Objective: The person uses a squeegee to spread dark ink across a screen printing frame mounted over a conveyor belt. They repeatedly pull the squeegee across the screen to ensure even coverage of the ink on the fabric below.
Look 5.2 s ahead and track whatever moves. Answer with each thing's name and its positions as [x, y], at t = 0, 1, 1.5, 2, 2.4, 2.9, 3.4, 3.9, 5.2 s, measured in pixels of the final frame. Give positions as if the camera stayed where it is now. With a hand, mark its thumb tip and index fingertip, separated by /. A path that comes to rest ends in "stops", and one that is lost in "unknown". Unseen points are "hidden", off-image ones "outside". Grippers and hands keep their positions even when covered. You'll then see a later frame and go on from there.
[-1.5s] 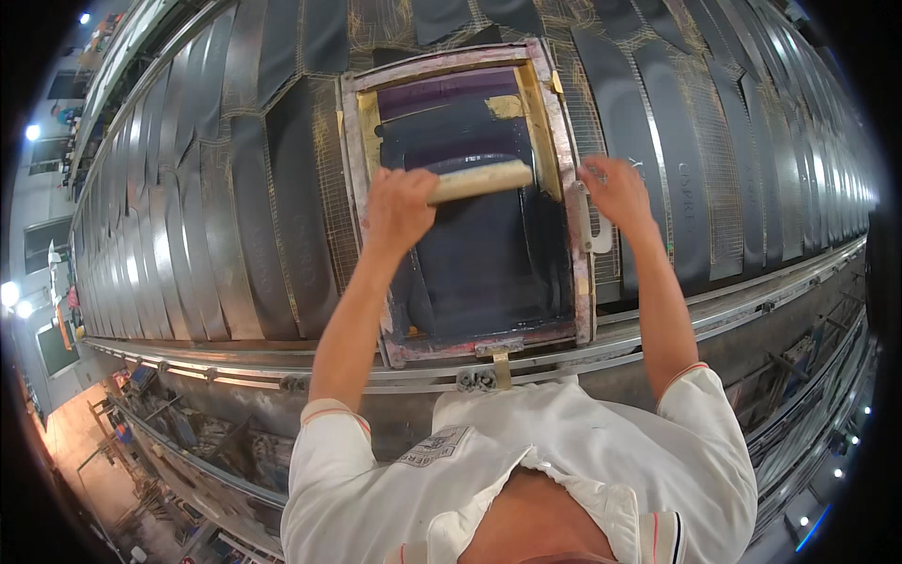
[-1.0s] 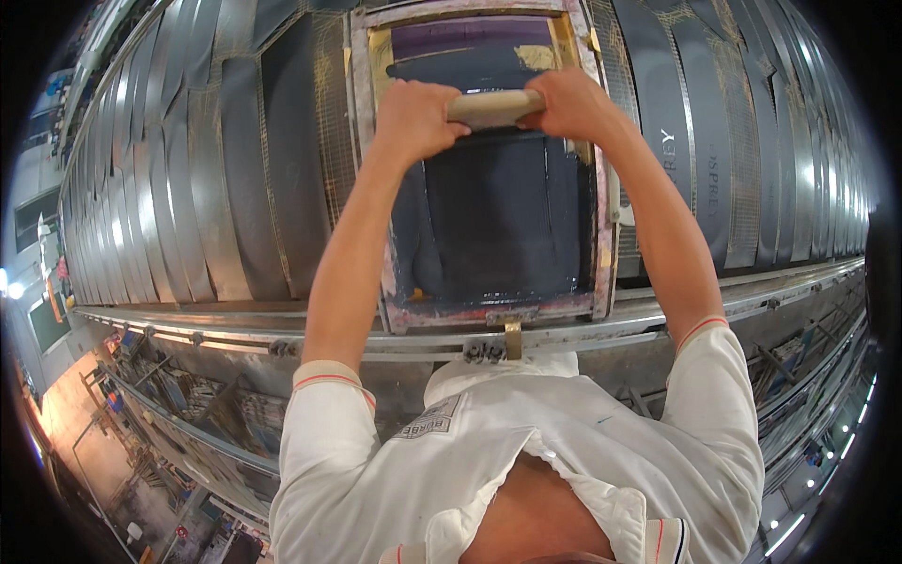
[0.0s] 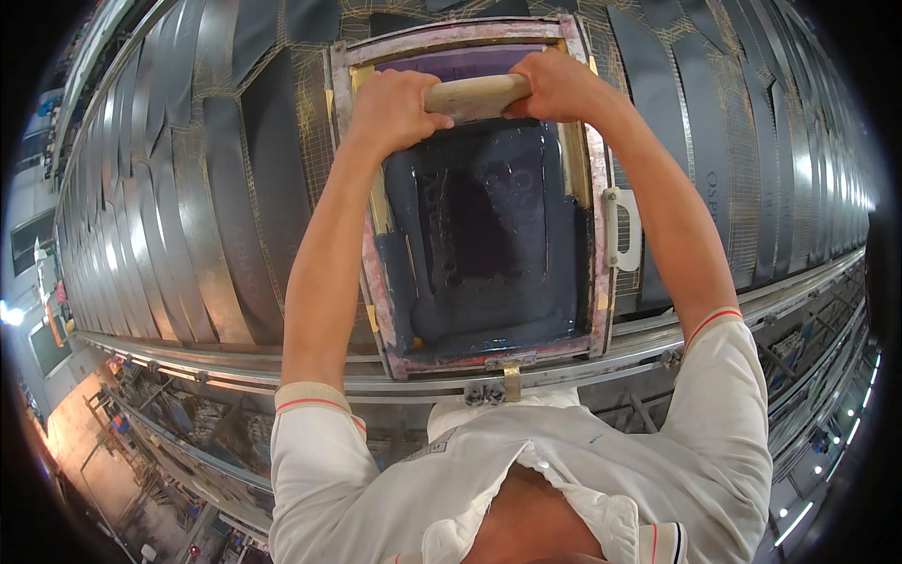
wooden squeegee: [469, 97] [492, 314] [339, 321] [300, 351] [262, 231] [257, 176] [291, 324] [253, 158] [275, 331]
screen printing frame: [476, 197] [480, 190] [338, 208] [310, 217] [296, 228] [296, 228] [296, 228] [296, 228] [304, 215]
left hand: [450, 125]/[433, 101] [456, 327]/[465, 313] [318, 333]/[319, 323] [282, 357]/[281, 348] [245, 250]/[242, 236] [246, 201]/[240, 184] [274, 327]/[270, 321] [241, 183]/[236, 166] [258, 337]/[253, 327]
right hand: [513, 112]/[516, 95] [619, 160]/[623, 160] [452, 170]/[463, 168] [383, 182]/[397, 181] [331, 196]/[349, 184] [280, 187]/[289, 167] [318, 325]/[315, 316] [280, 166]/[287, 149] [357, 172]/[372, 170]

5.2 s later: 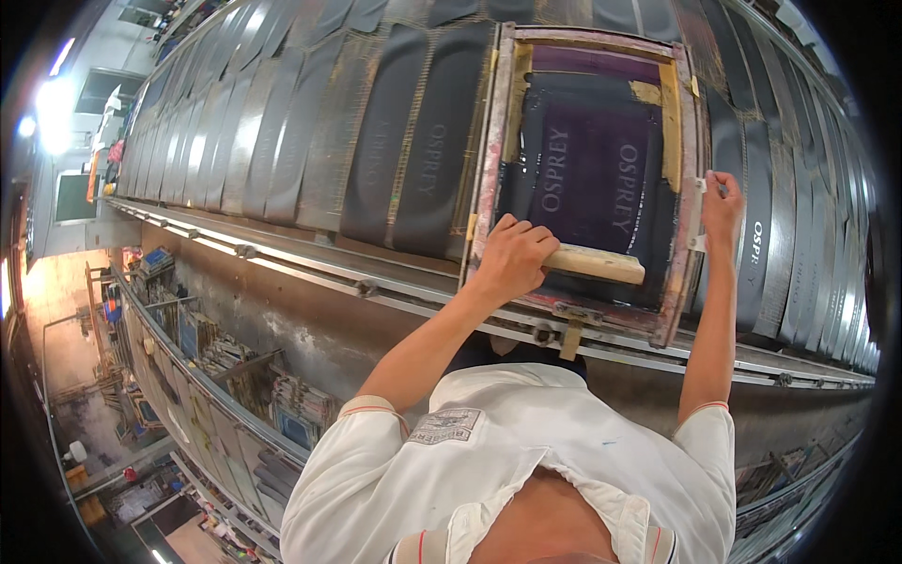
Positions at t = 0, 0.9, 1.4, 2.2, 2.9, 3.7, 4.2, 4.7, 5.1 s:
wooden squeegee: [578, 261] [394, 217] [421, 84] [398, 201] [428, 82] [392, 226] [296, 200] [266, 228] [278, 151]
screen printing frame: [589, 179] [436, 153] [423, 152] [423, 152] [423, 152] [438, 157] [333, 144] [318, 143] [312, 146]
left hand: [530, 263]/[546, 247] [364, 220]/[375, 207] [402, 98]/[399, 87] [377, 200]/[378, 190] [407, 95]/[407, 79] [363, 229]/[369, 218] [282, 209]/[282, 195] [253, 230]/[254, 220] [262, 158]/[267, 148]
right hand: [698, 173]/[698, 178] [526, 143]/[533, 149] [439, 98]/[455, 86] [427, 209]/[431, 198] [450, 97]/[459, 86] [536, 138]/[550, 145] [397, 118]/[406, 124] [368, 121]/[376, 127] [349, 126]/[361, 128]

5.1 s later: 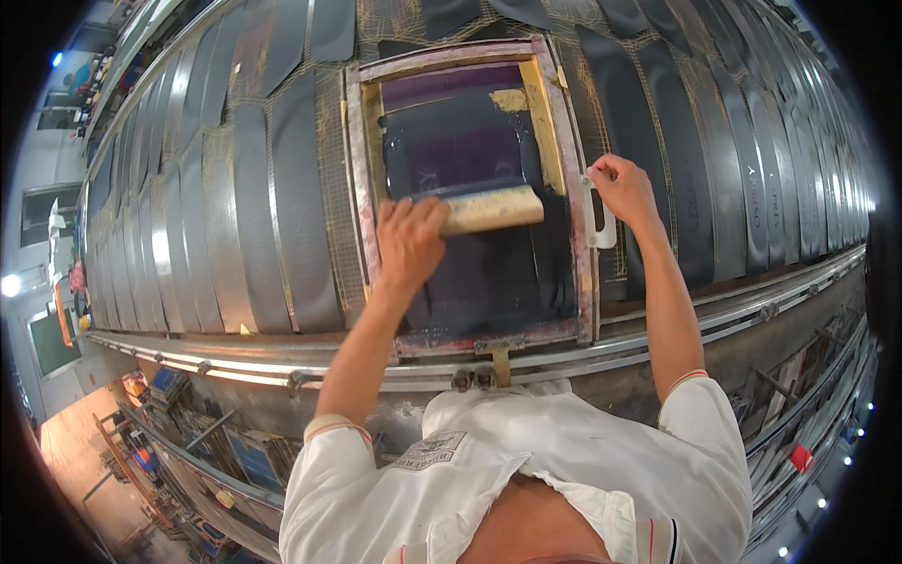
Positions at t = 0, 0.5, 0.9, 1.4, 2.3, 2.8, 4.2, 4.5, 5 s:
wooden squeegee: [471, 211] [457, 115] [485, 284] [461, 122] [479, 297] [483, 300] [267, 189] [277, 163] [294, 315]
screen printing frame: [469, 193] [472, 199] [472, 199] [472, 199] [472, 199] [488, 186] [313, 227] stops
left hand: [427, 228]/[444, 210] [436, 135]/[428, 110] [453, 289]/[453, 277] [439, 144]/[428, 125] [459, 307]/[453, 296] [442, 315]/[445, 298] [259, 205]/[254, 194] [265, 184]/[261, 163] [281, 320]/[273, 313]
right hand: [585, 164]/[591, 165] [492, 125]/[498, 110] [526, 281]/[525, 270] [497, 131]/[503, 115] [517, 298]/[516, 270] [600, 140]/[604, 148] [282, 187]/[296, 166] [298, 169]/[307, 152] [317, 317]/[316, 310]

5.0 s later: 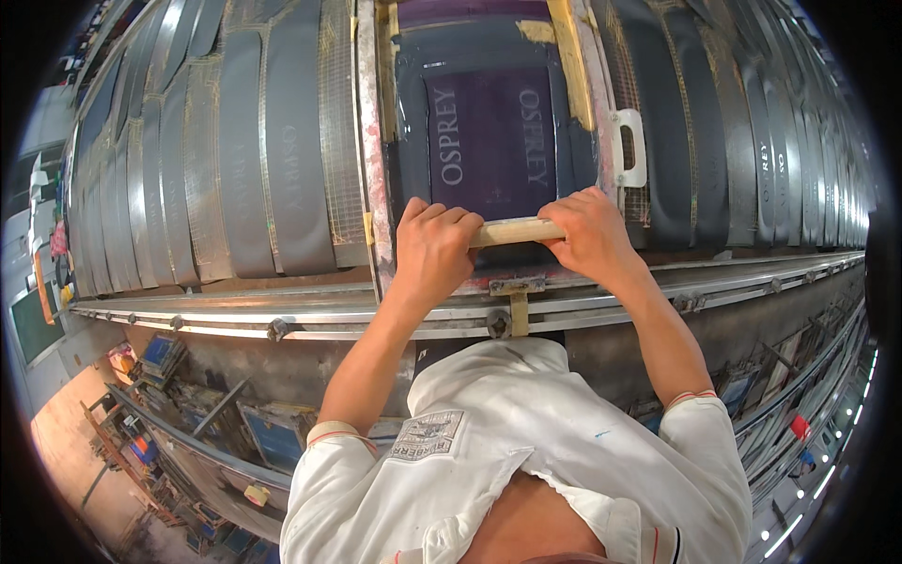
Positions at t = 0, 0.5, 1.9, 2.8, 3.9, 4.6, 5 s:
wooden squeegee: [505, 233] [483, 29] [464, 220] [279, 260] [279, 254] [273, 77] [275, 168]
screen printing frame: [490, 135] [490, 135] [457, 115] [312, 153] [287, 163] stops
left hand: [474, 240]/[473, 228] [459, 49]/[451, 26] [411, 237]/[419, 217] [256, 264]/[258, 250] [264, 259]/[256, 250] [254, 101]/[255, 79] [260, 187]/[251, 169]
right hand: [541, 235]/[548, 225] [519, 42]/[524, 28] [602, 78]/[601, 85] [395, 109]/[408, 112] [308, 253]/[308, 245] [298, 83]/[309, 67] [303, 174]/[307, 161]

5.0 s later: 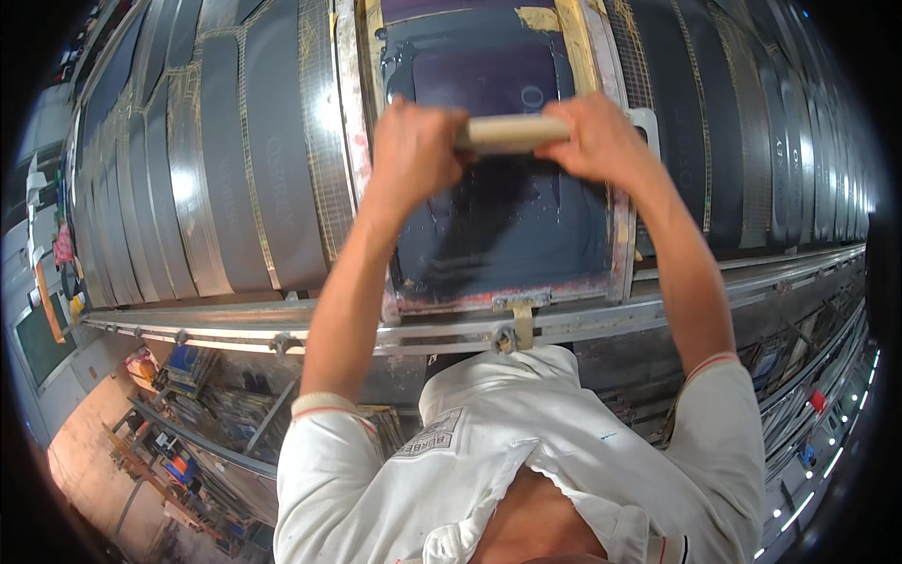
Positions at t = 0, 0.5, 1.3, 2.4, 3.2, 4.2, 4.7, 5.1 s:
wooden squeegee: [500, 134] [504, 221] [486, 40] [396, 246] [277, 283] [263, 191] [245, 139] [248, 82]
screen printing frame: [493, 141] [493, 141] [493, 141] [400, 121] [292, 166] [278, 173] stops
left hand: [468, 156]/[459, 130] [467, 237]/[464, 222] [456, 61]/[448, 30] [355, 263]/[357, 244] [251, 295]/[251, 280] [250, 212]/[240, 196] [231, 162]/[221, 152] [235, 107]/[233, 84]
right hand: [543, 150]/[550, 135] [553, 228]/[553, 214] [527, 56]/[529, 41] [547, 71]/[553, 82] [369, 110]/[380, 109] [288, 200]/[294, 181] [270, 145]/[277, 125] [272, 89]/[281, 67]

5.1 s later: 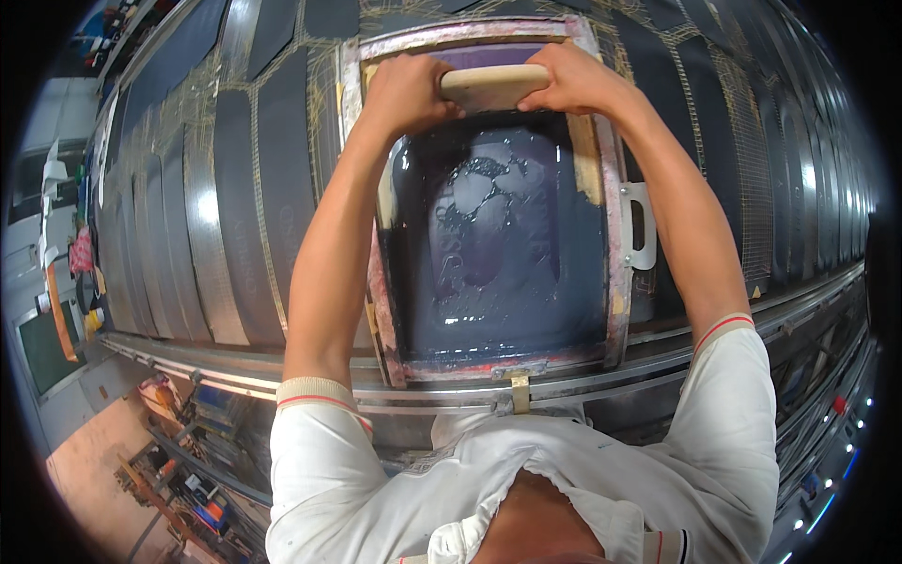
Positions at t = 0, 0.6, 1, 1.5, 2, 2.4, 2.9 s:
wooden squeegee: [485, 87] [509, 321] [491, 109] [498, 133] [508, 318] [510, 320] [286, 331]
screen printing frame: [488, 200] [488, 200] [488, 200] [488, 200] [488, 200] [504, 182] [313, 216]
left hand: [458, 111]/[452, 81] [472, 330]/[475, 321] [460, 132]/[452, 106] [468, 157]/[458, 125] [477, 331]/[474, 318] [460, 330]/[466, 318] [267, 345]/[264, 332]
right hand: [526, 108]/[531, 86] [544, 326]/[549, 310] [533, 129]/[537, 107] [536, 149]/[536, 128] [596, 240]/[610, 203] [650, 144]/[647, 148] [398, 179]/[409, 175]

